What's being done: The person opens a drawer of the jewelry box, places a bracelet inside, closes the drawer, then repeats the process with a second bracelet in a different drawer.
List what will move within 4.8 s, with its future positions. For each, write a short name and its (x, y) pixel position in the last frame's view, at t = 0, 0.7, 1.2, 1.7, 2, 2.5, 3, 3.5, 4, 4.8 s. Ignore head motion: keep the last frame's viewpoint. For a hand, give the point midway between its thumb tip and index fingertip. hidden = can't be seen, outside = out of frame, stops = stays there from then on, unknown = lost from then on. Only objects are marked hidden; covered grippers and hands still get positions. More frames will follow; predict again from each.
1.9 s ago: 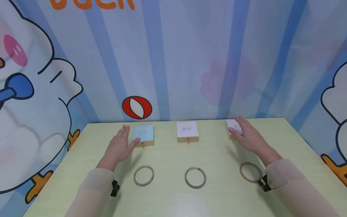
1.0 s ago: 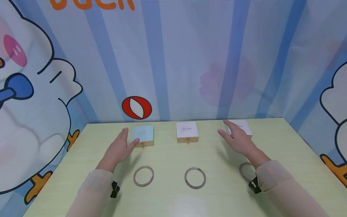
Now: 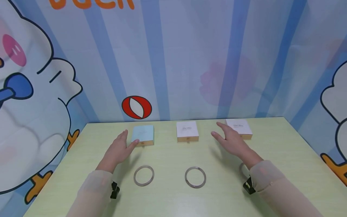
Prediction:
right hand: (211, 125) (206, 127) (203, 129) (199, 130) (196, 130) (190, 130) (183, 130) (177, 132) (172, 134) (165, 138)

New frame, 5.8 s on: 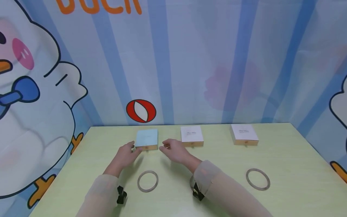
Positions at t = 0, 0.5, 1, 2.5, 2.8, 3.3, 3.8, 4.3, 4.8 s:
right hand: (162, 142) (161, 140) (159, 141) (159, 143) (155, 147) (152, 150) stops

